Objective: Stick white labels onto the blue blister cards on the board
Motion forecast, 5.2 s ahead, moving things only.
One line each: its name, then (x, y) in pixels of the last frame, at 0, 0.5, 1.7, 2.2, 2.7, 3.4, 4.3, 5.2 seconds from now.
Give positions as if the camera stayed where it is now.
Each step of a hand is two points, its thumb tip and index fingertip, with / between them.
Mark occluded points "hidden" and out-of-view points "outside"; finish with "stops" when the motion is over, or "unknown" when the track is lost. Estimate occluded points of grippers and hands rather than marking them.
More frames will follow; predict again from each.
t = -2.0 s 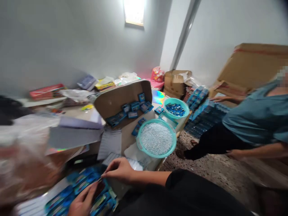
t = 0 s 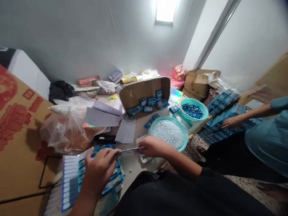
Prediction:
small label strip: hidden hidden (98, 155) (94, 154) (108, 151) (106, 153) (104, 151) hidden
left hand: (118, 157)/(121, 152) (126, 152)/(131, 145) (89, 153)/(98, 154) (83, 155)/(99, 156) (98, 152)/(100, 156) (104, 150)/(105, 153) (87, 151)/(98, 150) (107, 146)/(105, 146)
right hand: (140, 151)/(140, 153) (143, 147)/(136, 149) (105, 155)/(102, 144) (97, 148)/(98, 154) (112, 152)/(111, 151) (106, 153)/(110, 151) (108, 144)/(110, 149) (113, 142)/(108, 138)

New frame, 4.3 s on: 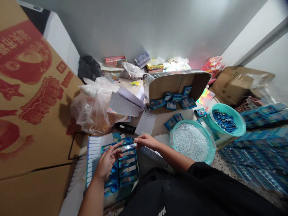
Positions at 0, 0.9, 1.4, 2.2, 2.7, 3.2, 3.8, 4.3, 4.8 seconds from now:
holographic label sheet: (154, 156) (154, 156) (154, 156) (154, 156) (145, 145) (161, 162) (143, 201) (139, 206) (150, 188)
small label strip: hidden (136, 139) (133, 144) (129, 145) hidden hidden hidden hidden hidden
left hand: (114, 144)/(122, 143) (134, 145)/(131, 143) (129, 143)/(127, 143) (125, 145)/(121, 143) (118, 149)/(117, 147) (140, 164)/(130, 149) (141, 190)/(134, 169) (121, 206)/(112, 185) (138, 198)/(146, 182)
right hand: (134, 141)/(133, 144) (140, 142)/(135, 135) (134, 149)/(133, 145) (133, 145)/(133, 140) (142, 149)/(142, 142) (154, 158)/(146, 151) (148, 194)/(137, 191) (151, 169)/(149, 170) (150, 178)/(143, 181)

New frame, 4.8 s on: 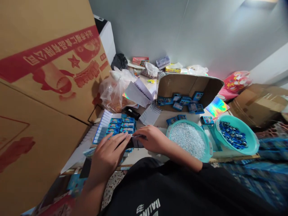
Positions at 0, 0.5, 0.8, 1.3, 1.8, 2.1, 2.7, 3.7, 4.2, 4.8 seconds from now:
holographic label sheet: (134, 142) (139, 148) (141, 143) (138, 136) (149, 139) (156, 141) stops
small label strip: hidden hidden hidden hidden (134, 142) (128, 141) (133, 133) (132, 122) hidden hidden
left hand: (124, 147)/(132, 138) (135, 147)/(137, 142) (134, 142)/(138, 136) (137, 144)/(140, 143) (119, 132)/(123, 127) (125, 135)/(130, 128) (131, 135)/(132, 136) (130, 118)/(127, 118) (117, 120)/(121, 119) (129, 158)/(134, 158)
right hand: (136, 138)/(131, 139) (143, 143)/(138, 143) (143, 138)/(137, 138) (146, 132)/(141, 131) (155, 134)/(154, 130) (132, 146)/(130, 142) (137, 128)/(138, 129) (134, 122)/(135, 123) (135, 129)/(135, 129) (144, 151)/(150, 138)

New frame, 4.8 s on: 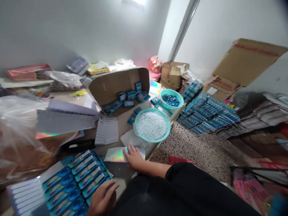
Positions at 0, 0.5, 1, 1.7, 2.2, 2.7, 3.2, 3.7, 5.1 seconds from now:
clear plastic sleeve: (133, 140) (130, 137) (127, 130) (108, 137) (126, 207) (136, 207) (140, 199) (147, 201) outside
left hand: (114, 191)/(119, 184) (144, 135)/(133, 134) (132, 136)/(130, 138) (127, 143)/(110, 143) outside unknown
right hand: (126, 166)/(123, 149) (155, 127)/(154, 120) (154, 115)/(152, 111) (148, 126)/(144, 122) (148, 164)/(134, 167) (136, 160)/(142, 160) (142, 178)/(147, 165) (150, 187)/(146, 178) outside

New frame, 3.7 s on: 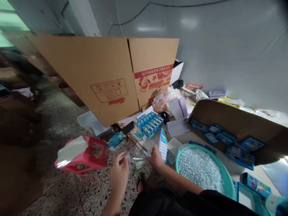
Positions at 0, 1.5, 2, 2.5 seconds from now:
clear plastic sleeve: (136, 157) (119, 155) (114, 144) (110, 143)
left hand: (127, 156)/(127, 154) (113, 148)/(116, 148) (100, 142)/(103, 142) (101, 139)/(103, 140)
right hand: (144, 157)/(149, 153) (135, 141)/(135, 140) (148, 127)/(144, 131) (155, 132)/(150, 135)

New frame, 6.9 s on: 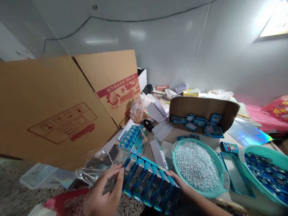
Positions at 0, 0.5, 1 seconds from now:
tray of blue blister packs: (148, 183) (144, 177) (138, 170)
clear plastic sleeve: (99, 168) (109, 147) (118, 126)

